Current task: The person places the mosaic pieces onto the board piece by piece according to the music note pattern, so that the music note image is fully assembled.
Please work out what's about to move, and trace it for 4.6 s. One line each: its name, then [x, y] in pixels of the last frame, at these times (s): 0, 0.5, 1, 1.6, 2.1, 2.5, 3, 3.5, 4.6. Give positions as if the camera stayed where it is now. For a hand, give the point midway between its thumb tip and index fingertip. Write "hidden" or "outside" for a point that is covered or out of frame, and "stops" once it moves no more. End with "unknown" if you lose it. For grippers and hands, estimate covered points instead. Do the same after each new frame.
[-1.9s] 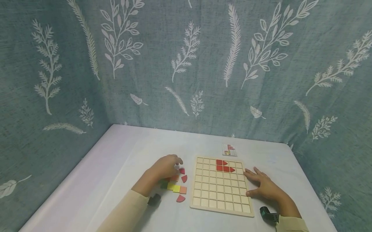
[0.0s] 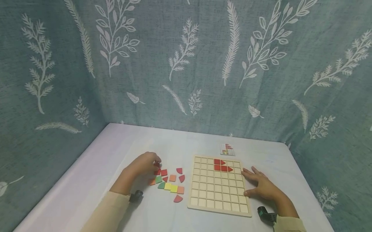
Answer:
red square tile: [158, 165] [177, 162] [193, 164] [202, 165] [212, 168] [218, 170] [218, 173] stops
left hand: [156, 167] [176, 165] [190, 169] [200, 168] [210, 172] [215, 174] [213, 176] [207, 172] [164, 169]

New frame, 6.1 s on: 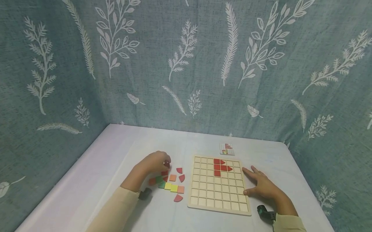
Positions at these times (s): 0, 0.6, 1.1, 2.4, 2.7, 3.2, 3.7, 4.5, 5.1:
red square tile: [167, 164] [180, 165] [198, 167] [225, 173] stops
left hand: [165, 167] [178, 167] [196, 169] [222, 175] [223, 175] [221, 177] [206, 172] [180, 174] [168, 175]

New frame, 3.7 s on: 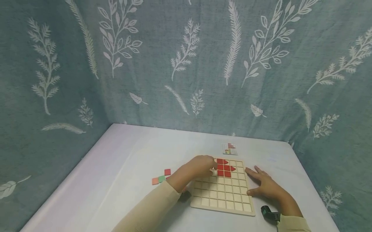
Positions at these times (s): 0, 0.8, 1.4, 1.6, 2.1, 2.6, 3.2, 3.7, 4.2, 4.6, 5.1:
red square tile: [167, 172] hidden hidden [167, 172] [167, 171] [170, 169] [185, 164] [200, 165] [207, 167] [215, 170] [221, 171]
left hand: [209, 172] [182, 174] [171, 174] [167, 175] [164, 175] [167, 174] [182, 167] [196, 165] [203, 169] [211, 172] [217, 173]

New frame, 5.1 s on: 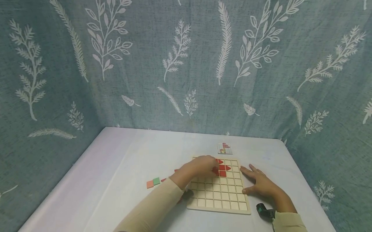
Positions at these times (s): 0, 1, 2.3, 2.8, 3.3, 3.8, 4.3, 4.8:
red square tile: [216, 171] [231, 173] stops
left hand: [212, 174] [227, 174] [223, 174] [213, 173] [197, 171] [183, 169] [168, 169] [161, 180]

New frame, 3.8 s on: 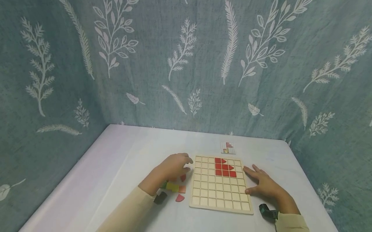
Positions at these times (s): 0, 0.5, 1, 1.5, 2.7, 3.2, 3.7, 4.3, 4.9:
red triangle tile: [167, 178] [167, 178] [167, 178] [166, 178] [180, 169] [197, 167] [213, 168] [229, 169] [238, 171]
left hand: [186, 167] [171, 167] [165, 178] [163, 180] [178, 175] [195, 170] [210, 171] [225, 173] [234, 174]

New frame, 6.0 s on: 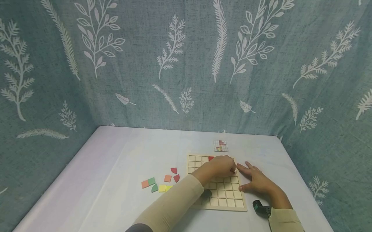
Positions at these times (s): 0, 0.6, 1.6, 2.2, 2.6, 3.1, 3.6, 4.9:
left hand: [228, 173] [225, 170] [204, 169] [196, 169] [187, 170] [177, 172] [168, 175] [172, 178]

